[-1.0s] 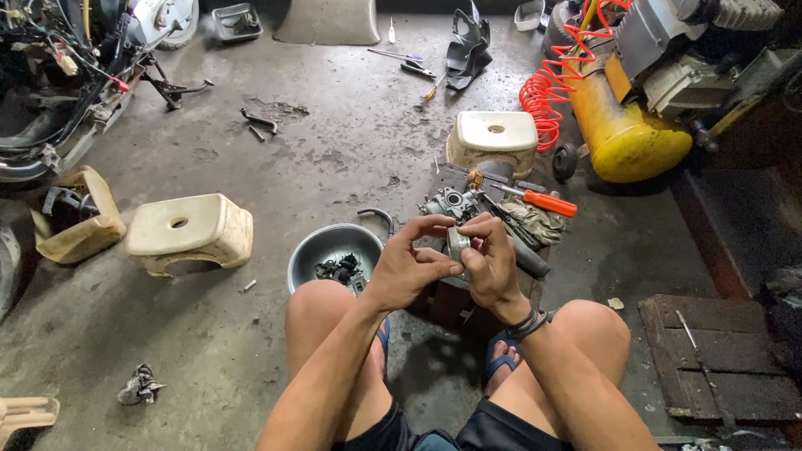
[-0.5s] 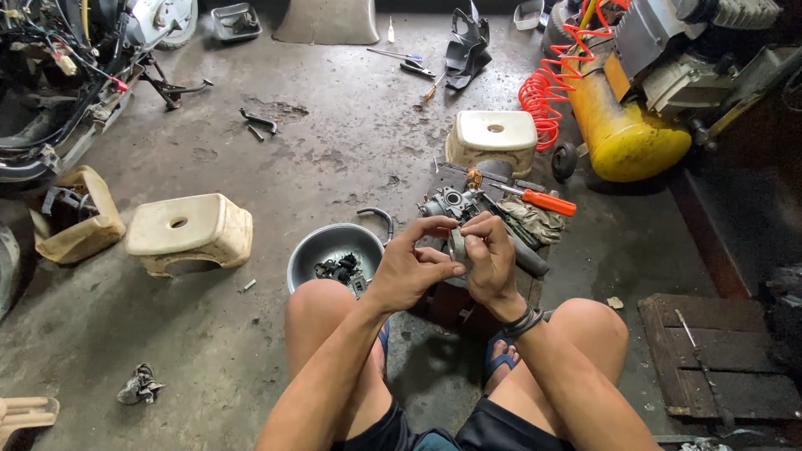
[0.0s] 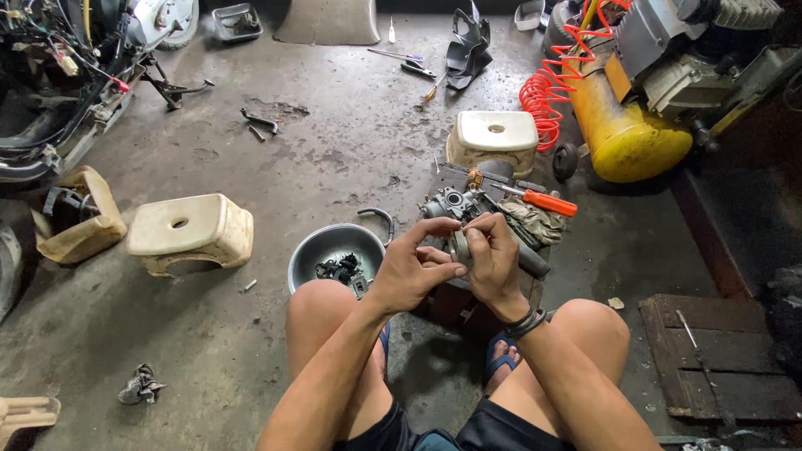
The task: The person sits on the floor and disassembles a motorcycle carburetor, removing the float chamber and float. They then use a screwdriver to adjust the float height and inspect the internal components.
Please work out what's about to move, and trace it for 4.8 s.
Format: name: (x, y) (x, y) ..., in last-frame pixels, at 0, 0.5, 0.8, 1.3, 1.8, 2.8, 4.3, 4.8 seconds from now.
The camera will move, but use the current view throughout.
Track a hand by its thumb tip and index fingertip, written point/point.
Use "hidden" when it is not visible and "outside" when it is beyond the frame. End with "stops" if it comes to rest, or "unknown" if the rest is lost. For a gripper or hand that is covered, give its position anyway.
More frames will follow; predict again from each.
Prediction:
right hand: (475, 228)/(468, 232) (481, 230)/(457, 222) (468, 244)/(462, 224) (475, 234)/(464, 229) (483, 225)/(475, 238) (479, 233)/(470, 233) (475, 237)/(479, 216) (471, 243)/(469, 228)

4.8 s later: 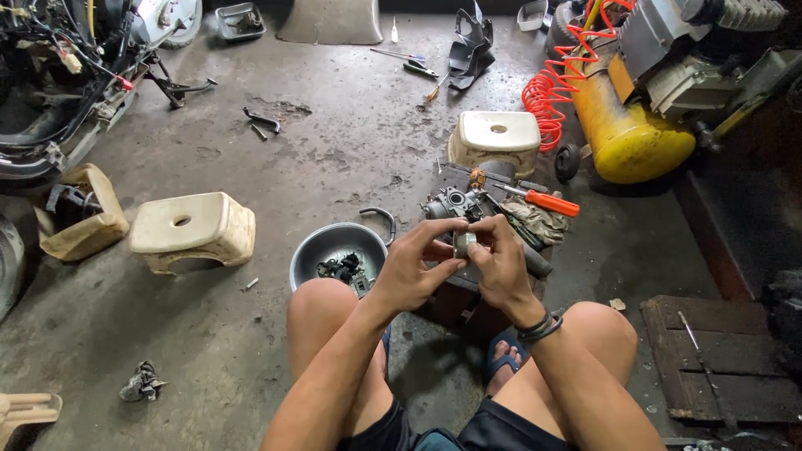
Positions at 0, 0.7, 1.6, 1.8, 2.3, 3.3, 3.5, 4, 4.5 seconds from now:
right hand: (473, 243)/(471, 228) (480, 228)/(474, 230) (471, 242)/(469, 229) (472, 240)/(471, 226) (478, 237)/(473, 230) (487, 229)/(473, 221) (476, 241)/(473, 221) (481, 238)/(477, 233) (487, 215)/(480, 215)

